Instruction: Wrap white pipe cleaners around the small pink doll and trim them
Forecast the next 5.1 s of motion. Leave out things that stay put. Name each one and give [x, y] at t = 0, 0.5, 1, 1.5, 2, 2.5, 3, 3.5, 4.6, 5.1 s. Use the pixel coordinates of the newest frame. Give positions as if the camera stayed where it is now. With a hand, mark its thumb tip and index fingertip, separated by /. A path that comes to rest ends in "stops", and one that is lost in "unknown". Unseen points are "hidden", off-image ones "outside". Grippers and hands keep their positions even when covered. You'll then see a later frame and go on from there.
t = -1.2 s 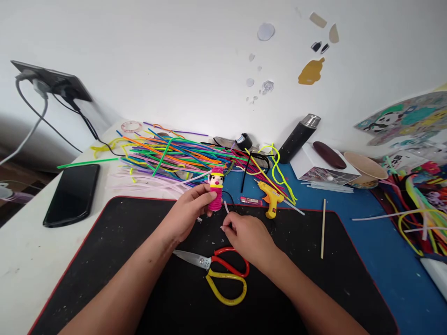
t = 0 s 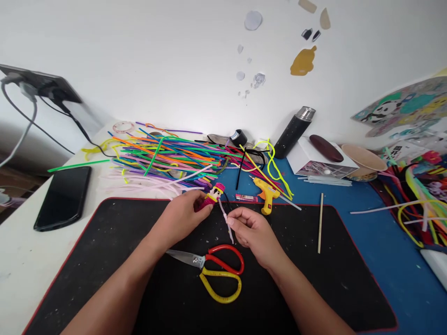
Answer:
yellow hot glue gun: [267, 193] [267, 193] [267, 193] [267, 193] [267, 193] [267, 193] [267, 193] [268, 193] [271, 193] [236, 194]
short white pipe cleaner piece: [226, 218] [226, 217] [224, 216] [223, 214] [221, 216] [221, 212] [221, 212] [216, 200] [218, 205] [224, 213]
left hand: [212, 205]/[209, 205] [209, 206]/[205, 207] [209, 200]/[206, 199] [222, 214]/[224, 211] [222, 215]/[219, 214] [222, 213]/[218, 213] [221, 211]/[217, 212] [221, 201]/[212, 205] [221, 203]/[215, 207] [226, 210]/[221, 210]
right hand: [226, 218]/[228, 223] [227, 218]/[228, 223] [225, 218]/[227, 224] [226, 214]/[224, 219] [223, 213]/[220, 221] [222, 214]/[224, 224] [222, 217]/[222, 225] [267, 205]/[266, 208] [271, 205]/[279, 209] [236, 211]/[244, 209]

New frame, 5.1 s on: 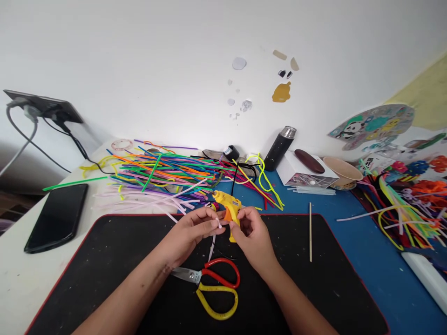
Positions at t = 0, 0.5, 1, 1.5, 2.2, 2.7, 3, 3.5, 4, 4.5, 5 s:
yellow hot glue gun: [230, 207] [229, 207] [231, 202] [238, 202] [237, 211] stops
short white pipe cleaner piece: [219, 224] [215, 225] [214, 218] [207, 206] [203, 202] stops
left hand: [221, 222]/[217, 222] [217, 221]/[214, 222] [214, 216]/[212, 216] [210, 204]/[205, 209] [202, 201]/[200, 204] stops
right hand: [230, 222]/[238, 220] [223, 224]/[228, 211] [230, 214]/[230, 215] [232, 209]/[224, 209] [230, 214]/[225, 232] [227, 212]/[227, 236] [227, 215]/[230, 241] [227, 215]/[232, 242] stops

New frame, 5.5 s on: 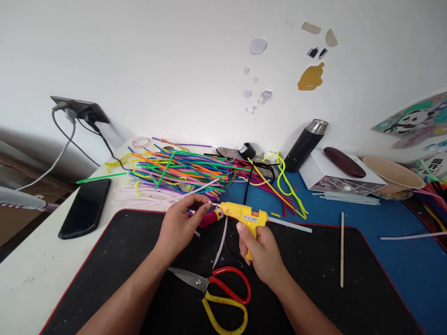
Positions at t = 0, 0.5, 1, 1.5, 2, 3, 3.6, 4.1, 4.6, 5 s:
yellow hot glue gun: [247, 218] [248, 217] [248, 217] [248, 217] [247, 218] [280, 211] [279, 216] stops
short white pipe cleaner piece: [213, 204] [212, 203] [212, 203] [212, 202] [211, 202] [213, 209] [214, 212] [224, 231] [225, 242] [225, 246]
left hand: [209, 203]/[209, 206] [210, 203]/[209, 207] [211, 202]/[209, 206] [210, 203]/[208, 206] [210, 203]/[207, 206] [216, 208]/[211, 211] [216, 210]/[212, 214] [225, 231]/[222, 232] [227, 243]/[224, 242] [227, 245]/[225, 244]
right hand: [237, 222]/[245, 255] [238, 221]/[245, 255] [238, 220]/[246, 255] [238, 221]/[246, 255] [236, 221]/[245, 251] [279, 201]/[270, 212] [278, 220]/[283, 233] [235, 235]/[232, 240] [229, 240]/[229, 247] [227, 248]/[228, 251]

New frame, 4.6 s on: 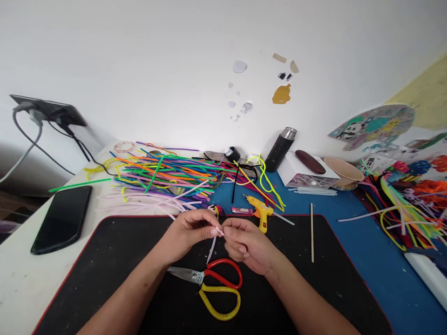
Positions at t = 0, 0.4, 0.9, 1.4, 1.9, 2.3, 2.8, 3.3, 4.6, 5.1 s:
small pink doll: [214, 210] [214, 210] [214, 210] [210, 213] [214, 202] [215, 199] [216, 200] [218, 202] [224, 203] [225, 203]
short white pipe cleaner piece: [220, 232] [220, 235] [226, 226] [232, 227] [231, 219] [229, 208] [229, 204] [224, 198] stops
left hand: [221, 232]/[219, 233] [222, 234]/[220, 234] [204, 203]/[202, 205] [208, 219]/[207, 210] [213, 210]/[208, 206] [213, 203]/[208, 205] [213, 206]/[213, 204] [216, 209]/[215, 205] [219, 213]/[218, 206] [221, 213]/[219, 206]
right hand: [224, 229]/[223, 236] [223, 236]/[222, 240] [228, 227]/[228, 232] [234, 226]/[233, 233] [233, 220]/[232, 227] [232, 207]/[231, 215] [231, 204]/[230, 212] [226, 198]/[226, 203] [221, 198]/[223, 207] [222, 199]/[223, 207]

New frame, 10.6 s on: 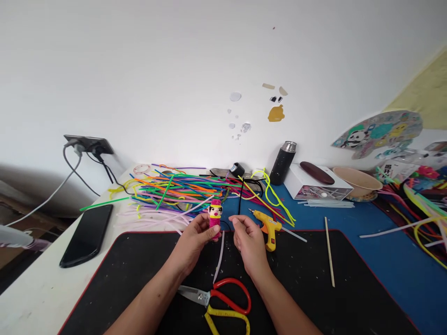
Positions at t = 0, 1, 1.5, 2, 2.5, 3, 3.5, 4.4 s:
small pink doll: [215, 219] [223, 226] stops
left hand: [223, 225]/[216, 221] [230, 235]/[223, 225] [233, 238]/[226, 226] [232, 238]/[225, 227] [232, 238]/[225, 226] [232, 238]/[225, 225] stops

